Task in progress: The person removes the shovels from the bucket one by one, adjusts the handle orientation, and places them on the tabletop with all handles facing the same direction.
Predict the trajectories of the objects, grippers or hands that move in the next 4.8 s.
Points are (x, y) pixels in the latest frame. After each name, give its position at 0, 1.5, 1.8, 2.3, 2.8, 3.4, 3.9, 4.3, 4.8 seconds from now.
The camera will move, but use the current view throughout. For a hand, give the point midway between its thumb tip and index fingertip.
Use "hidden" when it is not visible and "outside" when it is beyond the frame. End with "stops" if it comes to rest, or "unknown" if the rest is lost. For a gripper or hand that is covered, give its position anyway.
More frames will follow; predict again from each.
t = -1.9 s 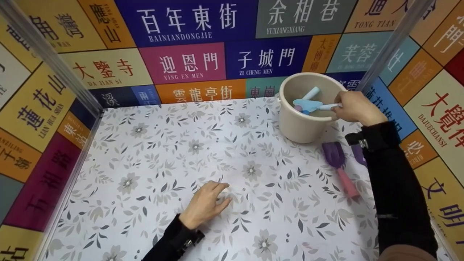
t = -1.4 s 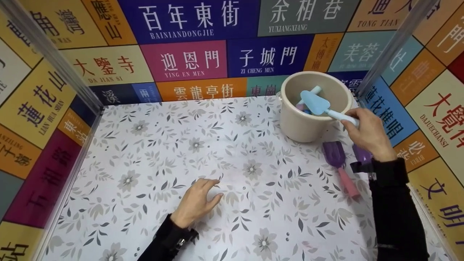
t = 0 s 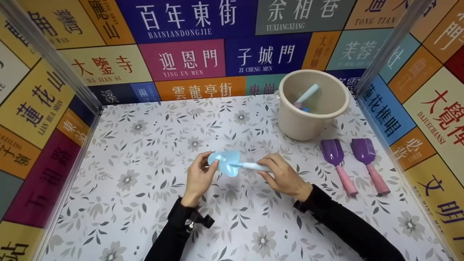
light blue toy shovel: (238, 165) (241, 173) (241, 173) (241, 172) (250, 167) (283, 159) (304, 156) (307, 158) (309, 162)
left hand: (221, 154) (232, 160) (233, 160) (233, 160) (230, 163) (210, 182) (203, 184) stops
right hand: (262, 163) (258, 174) (258, 174) (258, 174) (267, 171) (296, 167) (312, 166) (316, 168) (317, 171)

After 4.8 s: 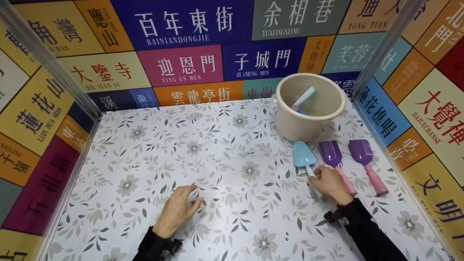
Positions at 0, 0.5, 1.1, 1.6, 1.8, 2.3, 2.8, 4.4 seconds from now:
left hand: (203, 189) (203, 190) (204, 191) (204, 188) (206, 186) (216, 183) (226, 187) (234, 192)
right hand: (316, 173) (314, 176) (313, 176) (312, 170) (310, 169) (311, 161) (322, 129) unknown

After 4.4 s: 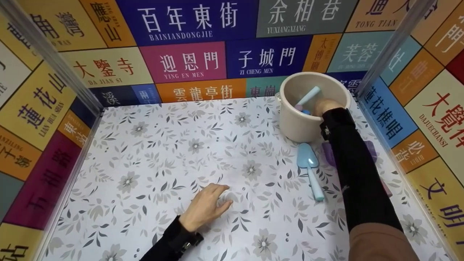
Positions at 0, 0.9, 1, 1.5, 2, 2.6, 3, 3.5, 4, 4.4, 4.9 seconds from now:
light blue toy shovel: hidden hidden hidden (310, 112) (320, 108) (336, 105) (333, 110) (314, 121) (264, 150) (235, 167) (228, 174)
left hand: (234, 191) (234, 192) (234, 192) (230, 191) (219, 190) (209, 189) (209, 187) (212, 180) (215, 166) (217, 163) (218, 167)

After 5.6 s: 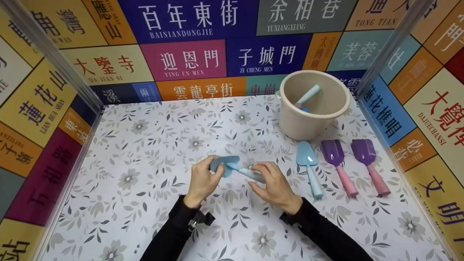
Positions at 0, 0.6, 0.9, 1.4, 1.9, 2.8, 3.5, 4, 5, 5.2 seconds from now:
light blue toy shovel: (236, 168) (240, 167) (240, 168) (241, 166) (259, 160) (287, 156) (281, 170) stops
left hand: (227, 158) (235, 157) (235, 157) (236, 156) (224, 167) (204, 184) (203, 184) (202, 185) (202, 182) (205, 179)
right hand: (256, 172) (256, 171) (256, 171) (258, 170) (274, 166) (295, 165) (287, 177) (285, 177) (290, 169) (294, 164)

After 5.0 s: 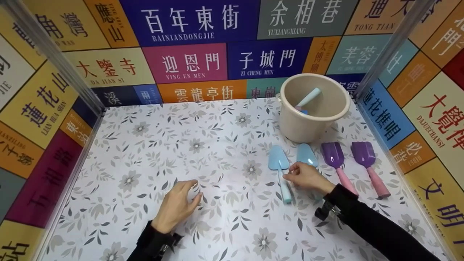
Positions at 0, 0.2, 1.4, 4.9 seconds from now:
left hand: (203, 184) (206, 181) (228, 180) (230, 188)
right hand: (291, 171) (294, 166) (325, 103) unknown

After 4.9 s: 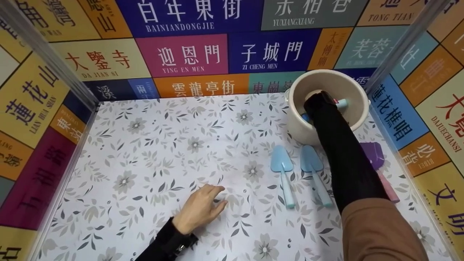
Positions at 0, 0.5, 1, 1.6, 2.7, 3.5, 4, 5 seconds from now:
light blue toy shovel: hidden hidden (322, 98) (351, 101) (327, 141) (269, 154) (261, 160) (261, 163)
left hand: (230, 192) (229, 192) (225, 187) (201, 184) (197, 164) (244, 171) (260, 178) (260, 181)

